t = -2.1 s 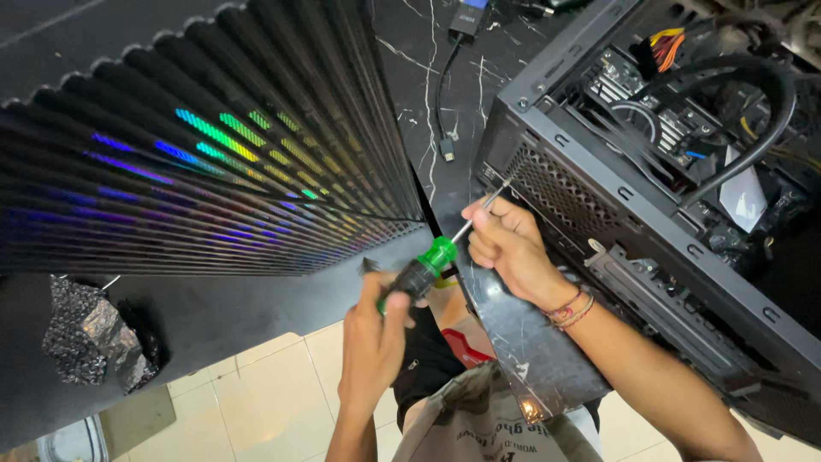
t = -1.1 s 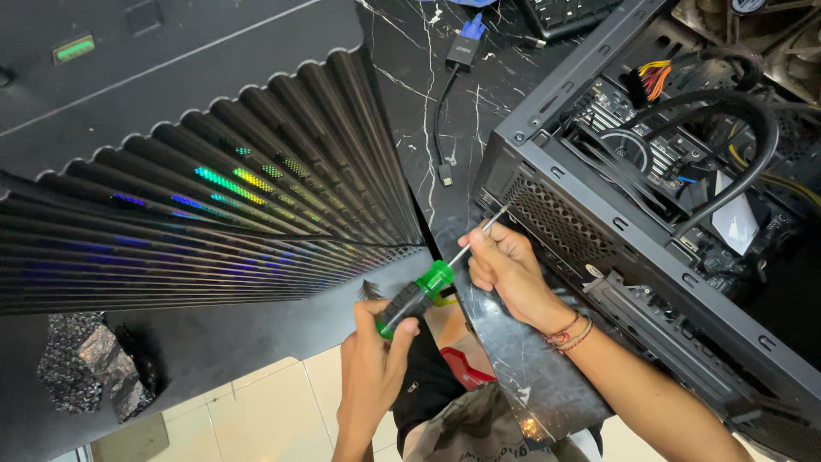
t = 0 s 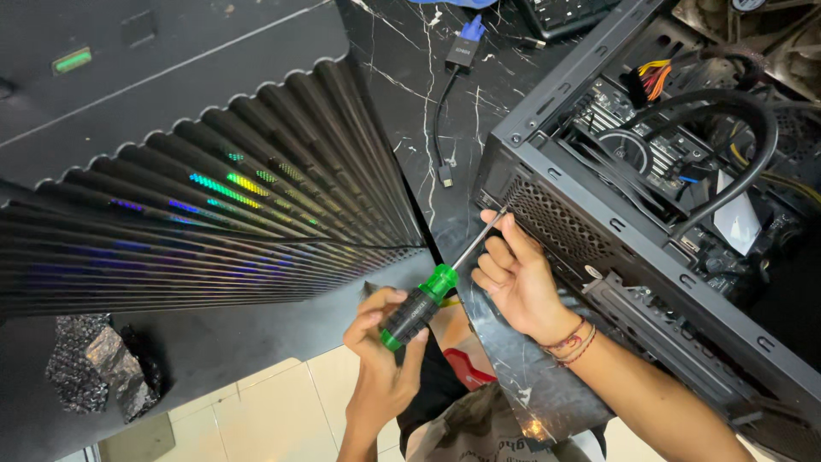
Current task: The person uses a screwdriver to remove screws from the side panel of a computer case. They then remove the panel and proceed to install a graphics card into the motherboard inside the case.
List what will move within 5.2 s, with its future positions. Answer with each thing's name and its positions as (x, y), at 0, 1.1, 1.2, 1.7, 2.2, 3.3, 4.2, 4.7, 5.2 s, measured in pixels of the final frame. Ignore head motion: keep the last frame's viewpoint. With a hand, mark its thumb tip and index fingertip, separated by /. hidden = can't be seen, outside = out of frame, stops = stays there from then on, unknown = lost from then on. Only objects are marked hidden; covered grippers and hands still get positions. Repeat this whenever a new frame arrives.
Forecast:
left hand: (415, 330)/(384, 319) (416, 322)/(380, 315) (411, 322)/(383, 318) (420, 329)/(383, 319) (427, 331)/(394, 308) (398, 326)/(398, 329) (422, 339)/(380, 306) (413, 329)/(382, 310) (409, 323)/(380, 316)
right hand: (508, 219)/(485, 218) (508, 216)/(484, 219) (506, 217)/(484, 220) (503, 221)/(484, 222) (500, 226)/(484, 221) (493, 230)/(484, 235) (495, 234)/(480, 221) (502, 227)/(484, 220) (509, 223)/(497, 224)

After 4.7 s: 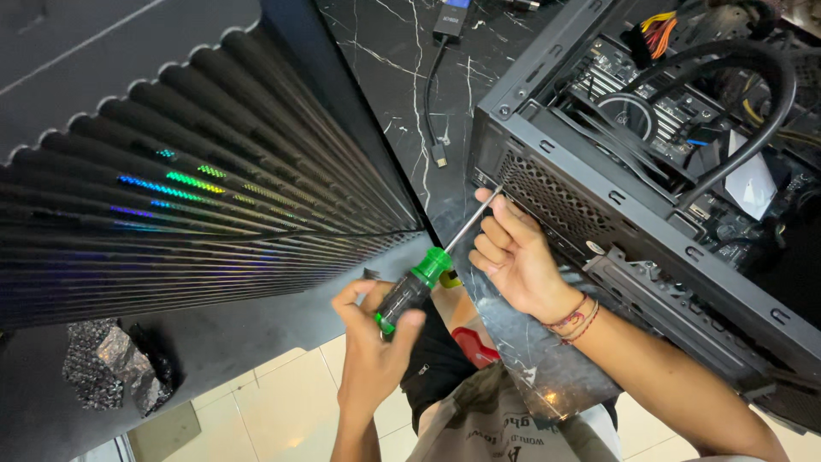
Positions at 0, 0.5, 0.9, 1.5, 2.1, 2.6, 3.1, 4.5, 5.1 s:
green and black screwdriver: (435, 264) (431, 261) (440, 268) (433, 263) (432, 264) (432, 266) (431, 266) (395, 318) (407, 351)
left hand: (410, 313)/(378, 295) (406, 308)/(376, 302) (426, 322)/(391, 300) (396, 293)/(396, 312) (400, 297)/(394, 310) (401, 302)/(392, 311) (401, 304)/(391, 308) (344, 348)/(355, 350) (347, 388)/(375, 379)
right hand: (498, 203)/(479, 197) (506, 199)/(493, 201) (506, 198)/(488, 201) (505, 196)/(490, 188) (504, 193)/(494, 189) (503, 195)/(494, 190) (503, 195)/(493, 187) (491, 236)/(487, 252) (503, 290)/(489, 240)

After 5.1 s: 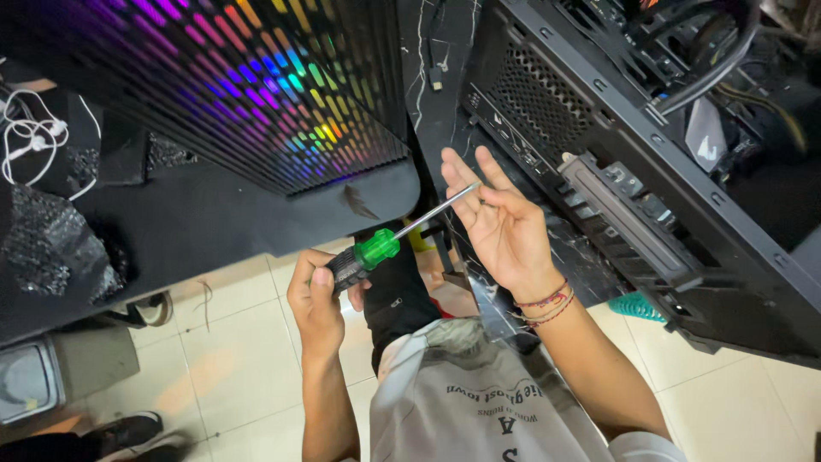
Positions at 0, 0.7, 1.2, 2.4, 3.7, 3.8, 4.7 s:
green and black screwdriver: (382, 245) (417, 280) (461, 283) (489, 313) (578, 102) (596, 73) (564, 84)
left hand: (320, 267)/(347, 271) (347, 291)/(367, 284) (417, 320)/(421, 285) (503, 332)/(503, 315) (631, 79)/(619, 72) (632, 47)/(620, 18) (578, 71)/(563, 24)
right hand: (481, 198)/(474, 151) (531, 218)/(509, 212) (578, 226)/(551, 233) (603, 236)/(570, 244) outside outside (624, 115)/(609, 115)

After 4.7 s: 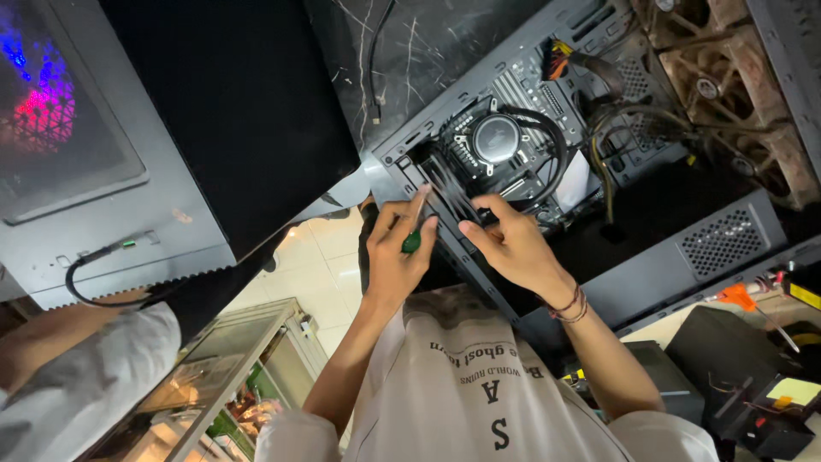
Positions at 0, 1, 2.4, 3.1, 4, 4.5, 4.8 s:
green and black screwdriver: (413, 237) (410, 225) (420, 213) stops
left hand: (431, 218)/(423, 188) (426, 211)/(423, 178) (458, 235)/(401, 162) (463, 234)/(425, 163) (448, 212)/(420, 162) stops
right hand: (470, 228)/(472, 212) (477, 226)/(471, 215) (489, 231)/(492, 244) (473, 192)/(484, 235) (544, 205)/(532, 174) (542, 156)/(539, 170) (545, 140)/(541, 164)

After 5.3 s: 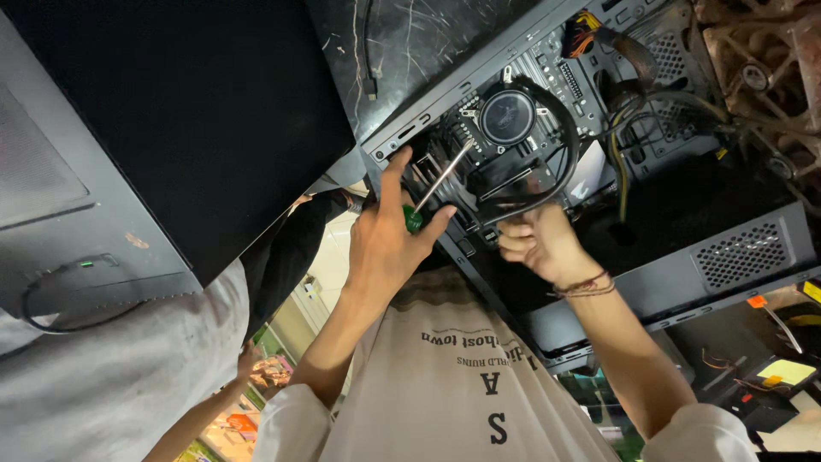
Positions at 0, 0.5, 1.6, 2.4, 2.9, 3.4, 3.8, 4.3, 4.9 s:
green and black screwdriver: (416, 214) (416, 215) (420, 217) (418, 220) (413, 234) (401, 255) (382, 220) (371, 234) (368, 222)
liquid CPU cooler with hoses and radiator: (507, 117) (505, 121) (509, 116) (507, 116) (509, 113) (483, 131) (460, 162) (467, 195) (473, 168)
left hand: (448, 215)/(406, 154) (456, 213)/(420, 157) (461, 215)/(407, 163) (450, 214)/(405, 167) (443, 228)/(416, 191) (418, 264)/(411, 245) (388, 229)/(391, 209) (378, 240)/(375, 227) (378, 231)/(375, 213)
right hand: (521, 194)/(497, 212) (477, 196)/(485, 234) (484, 197)/(488, 230) (481, 203)/(494, 229) (492, 207)/(499, 229) (466, 243)/(479, 254) (450, 228)/(464, 195) (457, 215)/(464, 190) (461, 191)/(478, 181)

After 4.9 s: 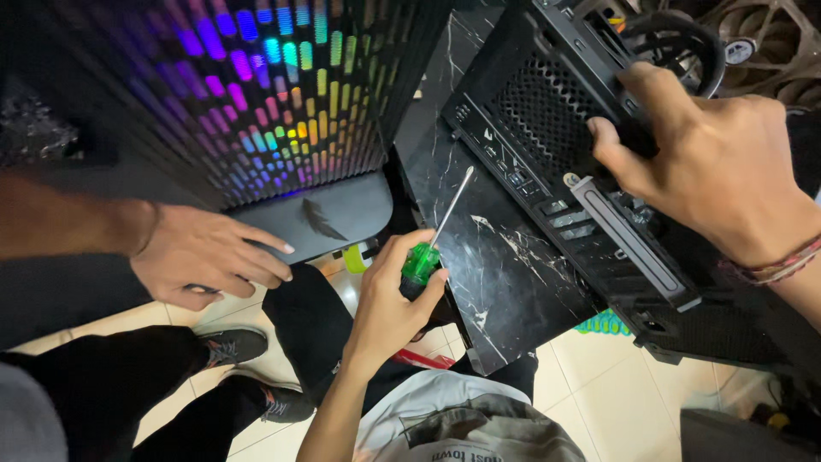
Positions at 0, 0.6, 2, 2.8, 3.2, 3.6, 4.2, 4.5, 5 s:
green and black screwdriver: (423, 258) (423, 258) (439, 253) (478, 251) (474, 241) (459, 243) (573, 231) (736, 205) outside
liquid CPU cooler with hoses and radiator: (635, 54) (660, 67) (619, 72) (581, 83) stops
left hand: (442, 270)/(435, 238) (440, 269)/(433, 240) (456, 264)/(453, 237) (495, 263)/(484, 238) (490, 250)/(478, 229) (479, 247)/(472, 231) (604, 239)/(583, 226) (765, 211)/(733, 198) outside
right hand: (599, 123)/(634, 85) (613, 126)/(641, 75) (602, 142)/(630, 90) (592, 143)/(614, 97) (603, 154)/(613, 97) (602, 157)/(611, 98) (662, 159)/(661, 152) (732, 127)/(747, 151) outside

